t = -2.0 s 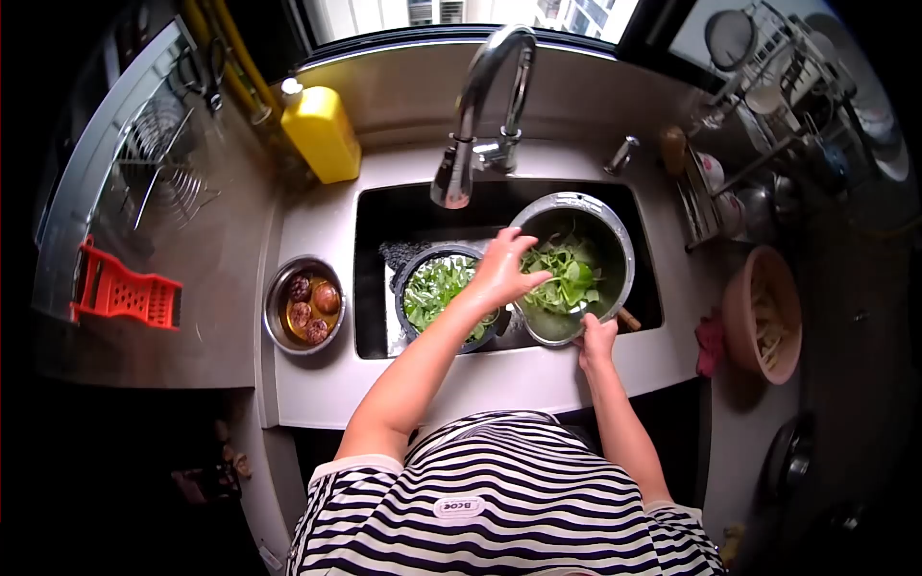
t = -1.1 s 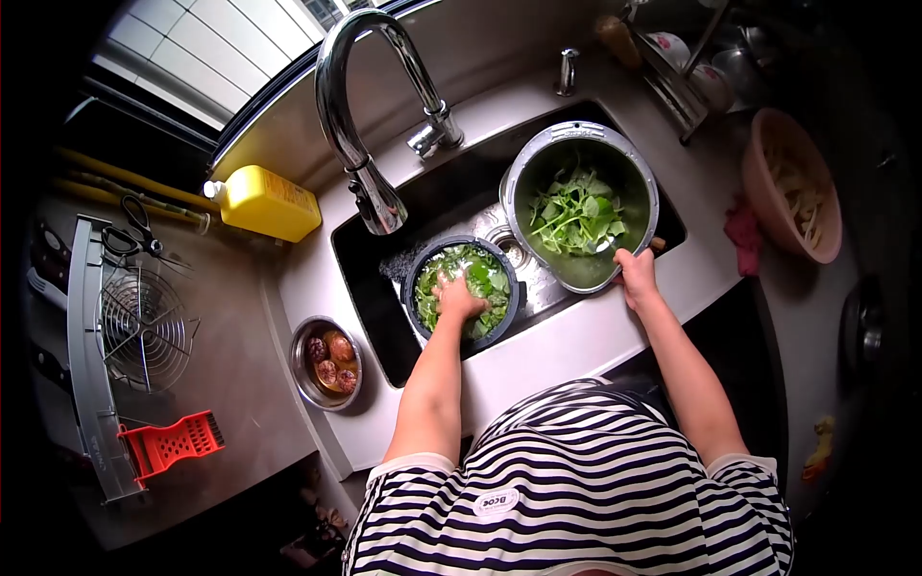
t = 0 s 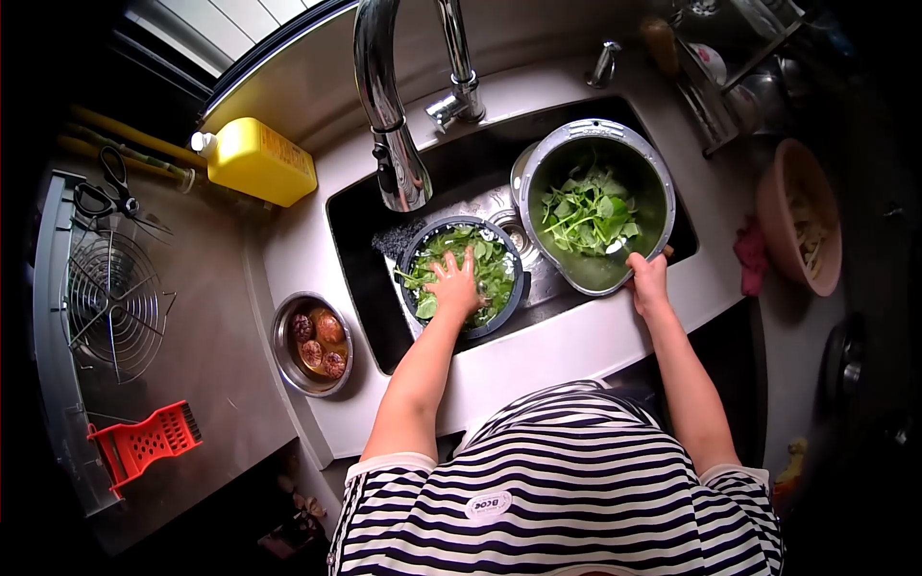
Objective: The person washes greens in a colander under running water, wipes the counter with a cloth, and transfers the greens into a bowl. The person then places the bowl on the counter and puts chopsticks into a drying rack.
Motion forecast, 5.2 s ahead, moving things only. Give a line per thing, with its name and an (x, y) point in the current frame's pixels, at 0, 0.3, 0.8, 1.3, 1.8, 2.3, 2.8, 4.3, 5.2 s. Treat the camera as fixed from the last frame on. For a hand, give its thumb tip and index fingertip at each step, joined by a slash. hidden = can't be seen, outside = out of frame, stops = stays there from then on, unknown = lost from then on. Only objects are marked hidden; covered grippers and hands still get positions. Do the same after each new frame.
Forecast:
bunch of leafy greens: (464, 272) (459, 277) (460, 279) (464, 276) (466, 273) (464, 276) (463, 272) (638, 215) (606, 223)
bunch of leafy greens: hidden hidden hidden hidden hidden hidden hidden (530, 317) (470, 278)
left hand: (486, 303)/(469, 249) (476, 298)/(460, 256) (473, 286)/(447, 233) (479, 291)/(467, 248) (460, 293)/(439, 251) (470, 299)/(462, 251) (435, 279)/(428, 248) (581, 221)/(565, 177) (472, 273)/(426, 242)
right hand: (630, 257)/(630, 251) (628, 258)/(629, 247) (628, 257)/(630, 254) (629, 257)/(631, 250) (630, 260)/(631, 245) (630, 258)/(631, 250) (632, 255)/(632, 243) (631, 250)/(638, 228) (634, 260)/(631, 243)

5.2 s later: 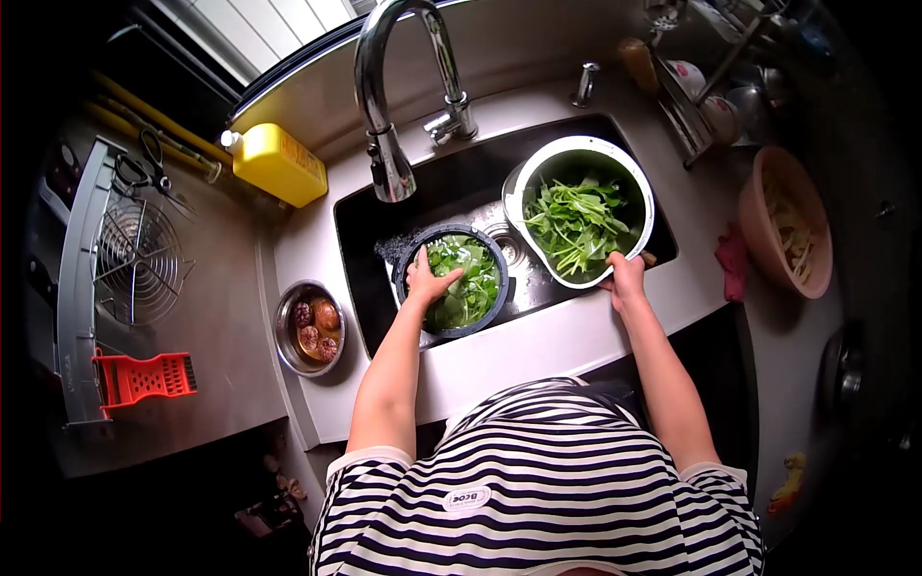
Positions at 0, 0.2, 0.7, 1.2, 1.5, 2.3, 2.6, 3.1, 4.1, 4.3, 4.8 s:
bunch of leafy greens: (576, 223) (572, 223) (566, 223) (569, 222) (569, 224) (557, 225) (569, 221) stops
left hand: (460, 275)/(420, 246) (481, 282)/(440, 245) (414, 269)/(415, 259) (486, 286)/(466, 248) (459, 272)/(460, 252) (410, 301)/(414, 246) (320, 459)/(301, 373) (360, 467)/(385, 443) (443, 267)/(445, 251) (455, 267)/(443, 231) (475, 277)/(448, 250)

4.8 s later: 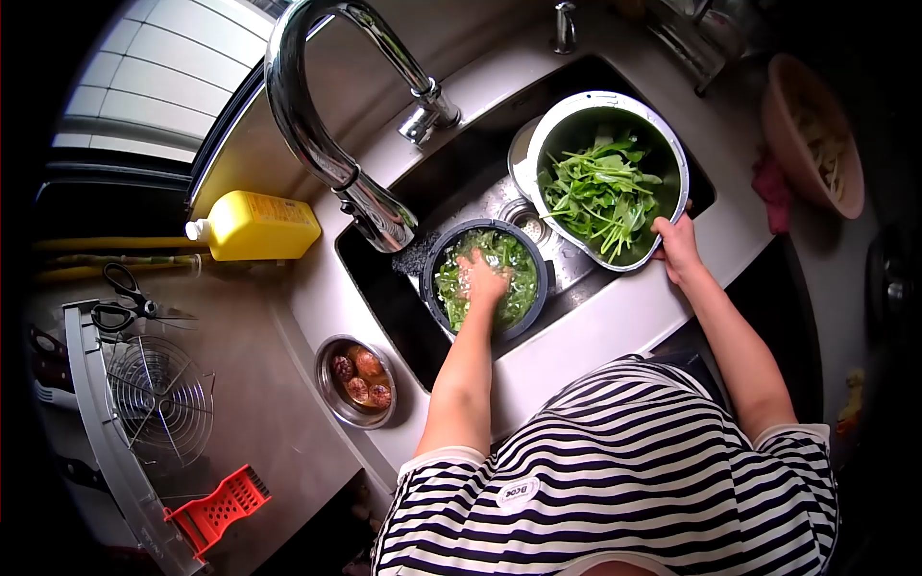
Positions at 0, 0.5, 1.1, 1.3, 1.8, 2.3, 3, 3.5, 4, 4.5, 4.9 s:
bunch of leafy greens: (486, 279) (488, 277) (486, 280) (488, 281) (475, 287) (480, 284) (476, 285) (465, 295) (481, 282) (475, 287) (474, 283)
left hand: (509, 270)/(471, 247) (472, 269)/(446, 252) (496, 264)/(463, 251) (501, 271)/(474, 251) (482, 317)/(476, 246) (504, 287)/(496, 249) (506, 267)/(475, 247) (483, 299)/(435, 260) (511, 289)/(469, 248) (447, 286)/(437, 256) (449, 282)/(431, 242)

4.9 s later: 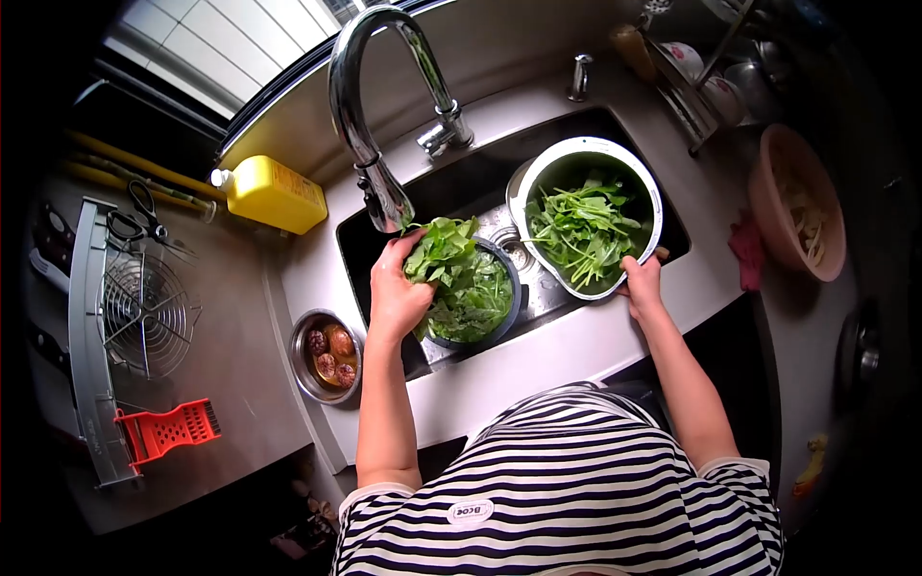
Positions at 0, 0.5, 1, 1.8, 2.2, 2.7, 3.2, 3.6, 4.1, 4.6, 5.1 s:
bunch of leafy greens: (449, 266) (608, 176) (586, 220) (581, 224) (579, 224) (580, 226) (583, 222) (583, 221) (582, 224) (583, 221) (588, 219)
bunch of leafy greens: hidden (505, 296) (505, 296) (469, 291) (455, 282) (454, 292) (439, 298) (452, 300) (453, 294) (441, 294) (453, 298)
left hand: (430, 270)/(423, 232) (581, 195)/(593, 139) (516, 227)/(497, 204) (458, 291)/(454, 276) (461, 300)/(442, 263) (498, 307)/(470, 255) (485, 299)/(457, 263) (476, 265)/(427, 271) (463, 286)/(437, 267) (477, 317)/(459, 284) (498, 314)/(475, 269)

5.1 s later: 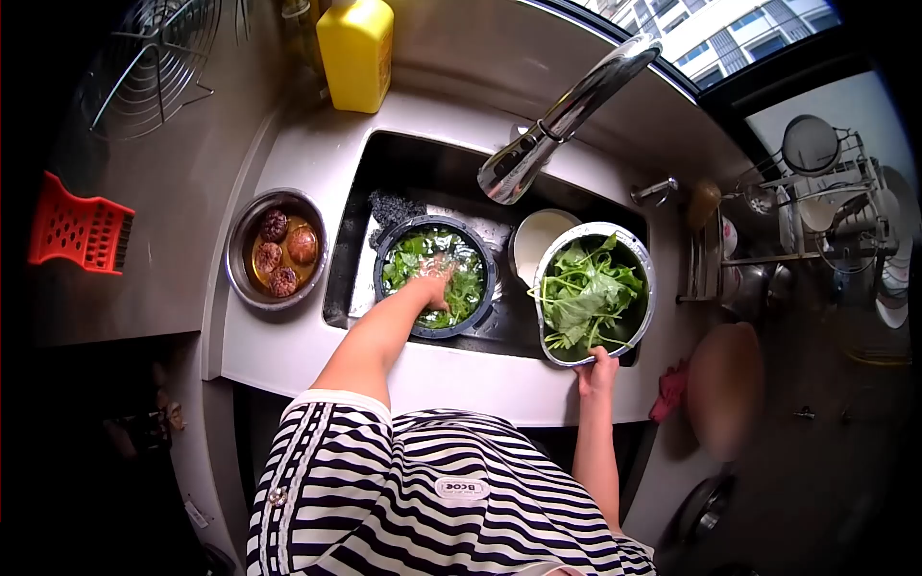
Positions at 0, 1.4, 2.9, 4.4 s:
bunch of leafy greens: (435, 278) (461, 269) (604, 295) (611, 294)
bunch of leafy greens: hidden hidden (516, 320) (437, 279)
left hand: (449, 314)/(454, 262) (447, 248)/(465, 230) (608, 281)/(611, 254) (445, 309)/(449, 263)

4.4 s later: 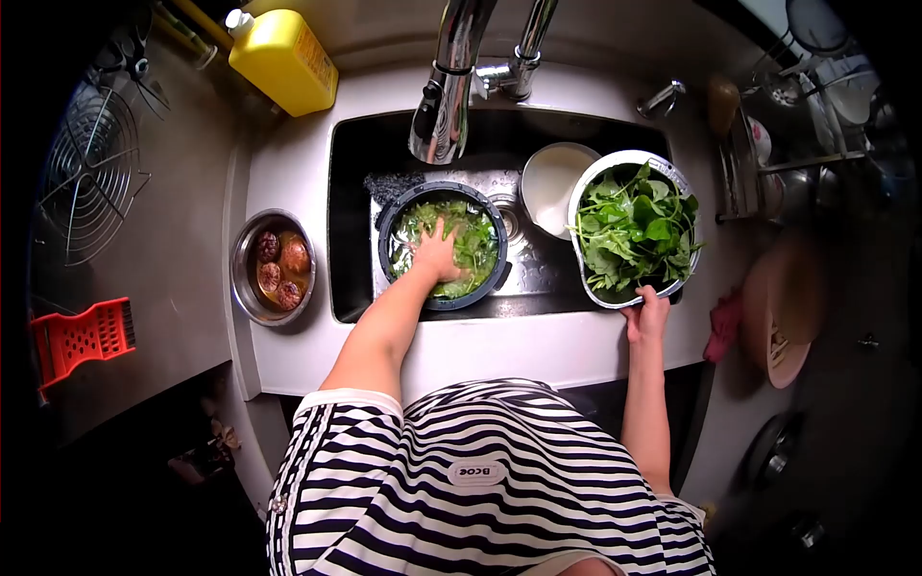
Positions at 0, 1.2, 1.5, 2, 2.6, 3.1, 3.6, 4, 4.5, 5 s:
bunch of leafy greens: (445, 248) (445, 246) (441, 250) (445, 249) (452, 238) (747, 263) (712, 258) (659, 240) (654, 237) (615, 228)
left hand: (465, 275)/(459, 226) (456, 265)/(453, 224) (442, 266)/(445, 231) (441, 281)/(470, 222) (419, 224)/(434, 195) (678, 237)/(700, 191) (647, 269)/(668, 171) (679, 272)/(679, 220) (670, 256)/(666, 175) (453, 235)/(400, 216)

